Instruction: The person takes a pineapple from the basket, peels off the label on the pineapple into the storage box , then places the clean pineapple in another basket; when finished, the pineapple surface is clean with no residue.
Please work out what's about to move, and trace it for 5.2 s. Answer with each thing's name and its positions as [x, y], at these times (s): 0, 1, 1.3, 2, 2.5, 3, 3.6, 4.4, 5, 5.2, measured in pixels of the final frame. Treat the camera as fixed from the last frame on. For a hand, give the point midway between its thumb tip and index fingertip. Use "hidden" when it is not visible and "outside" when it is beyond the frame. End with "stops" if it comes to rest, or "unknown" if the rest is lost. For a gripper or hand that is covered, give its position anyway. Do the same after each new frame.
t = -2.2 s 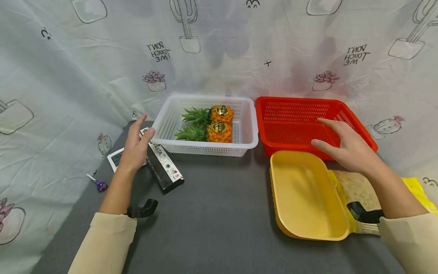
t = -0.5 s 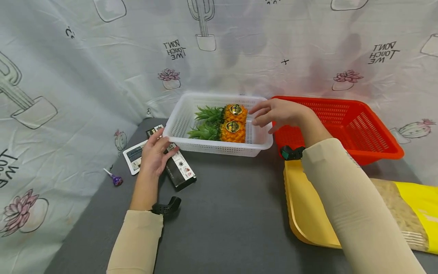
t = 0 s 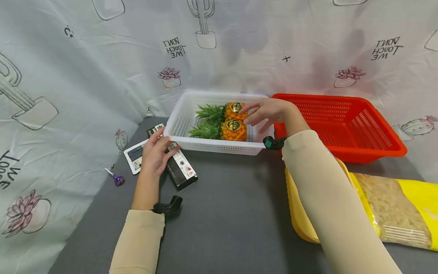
small pineapple with green crown: [227, 131] [227, 131] [227, 131] [227, 131] [226, 131] [225, 130] [224, 128] [231, 123] [239, 124] [243, 124]
round black and gold label: [233, 126] [233, 126] [233, 126] [233, 126] [233, 124] [232, 124] [231, 120] [241, 114] [251, 115] [254, 115]
right hand: [241, 118] [236, 124] [236, 125] [235, 126] [236, 128] [235, 128] [235, 123] [245, 118] [254, 120] [257, 119]

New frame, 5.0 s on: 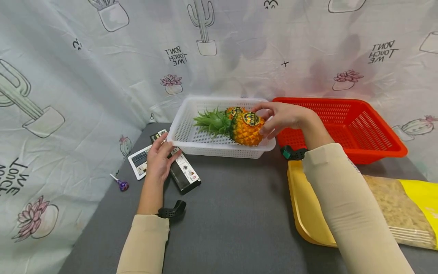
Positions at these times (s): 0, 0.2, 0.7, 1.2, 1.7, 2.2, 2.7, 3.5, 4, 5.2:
small pineapple with green crown: [240, 128] [244, 128] [246, 133] [247, 147] [246, 152] [246, 159] [244, 169] [242, 185] stops
round black and gold label: [251, 119] [255, 119] [259, 124] [259, 138] [259, 143] [258, 151] [255, 162] [251, 176] stops
left hand: [167, 137] [167, 137] [167, 137] [167, 137] [167, 137] [167, 137] [167, 137] [167, 137] [167, 137] [192, 133]
right hand: [255, 123] [258, 123] [262, 128] [264, 141] [263, 147] [261, 154] [258, 165] [256, 178] stops

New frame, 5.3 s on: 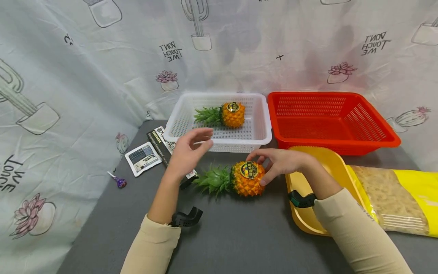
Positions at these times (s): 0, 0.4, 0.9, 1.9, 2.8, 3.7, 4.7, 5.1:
left hand: [208, 136] [239, 162] [243, 170] [240, 175] stops
right hand: [252, 173] [253, 173] [253, 173] [250, 164] [249, 169] [249, 167] stops

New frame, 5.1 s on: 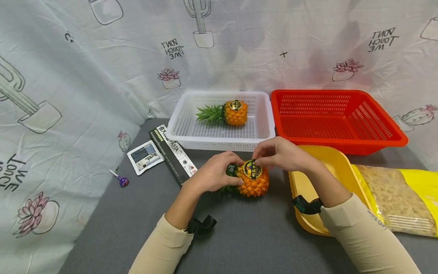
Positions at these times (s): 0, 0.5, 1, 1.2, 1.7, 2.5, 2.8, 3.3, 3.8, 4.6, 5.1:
round black and gold label: [252, 170] [252, 169] [253, 169] [255, 166] [264, 164] [279, 161] [282, 160] [289, 161] [294, 164] [303, 168] [303, 170]
right hand: [253, 164] [253, 163] [254, 164] [256, 161] [266, 157] [282, 154] [285, 153] [291, 155] [295, 157] [302, 161] [302, 164]

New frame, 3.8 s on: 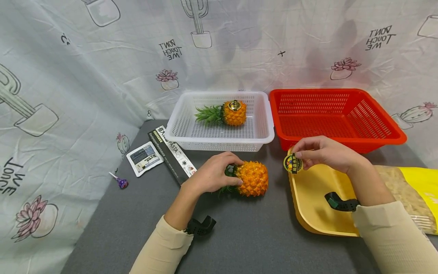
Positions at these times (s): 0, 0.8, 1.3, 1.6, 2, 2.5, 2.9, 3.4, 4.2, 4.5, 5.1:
round black and gold label: [293, 163] [302, 167] [302, 169] [301, 173] stops
right hand: [294, 156] [301, 160] [302, 163] [301, 167] [301, 169] [300, 169] [300, 170] [301, 164] [286, 157] [275, 158] [256, 167]

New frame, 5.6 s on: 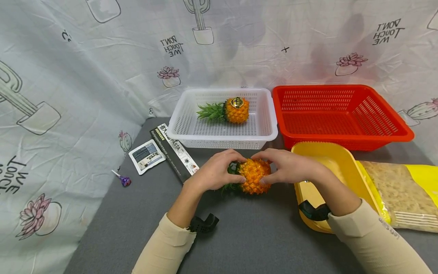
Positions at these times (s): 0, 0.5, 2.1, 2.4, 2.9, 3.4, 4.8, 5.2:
left hand: [245, 171] [245, 171] [245, 171] [245, 171] [245, 171] [245, 171] [248, 170] [237, 151]
right hand: [254, 172] [254, 174] [254, 174] [255, 174] [256, 173] [256, 172] [258, 174] [264, 174]

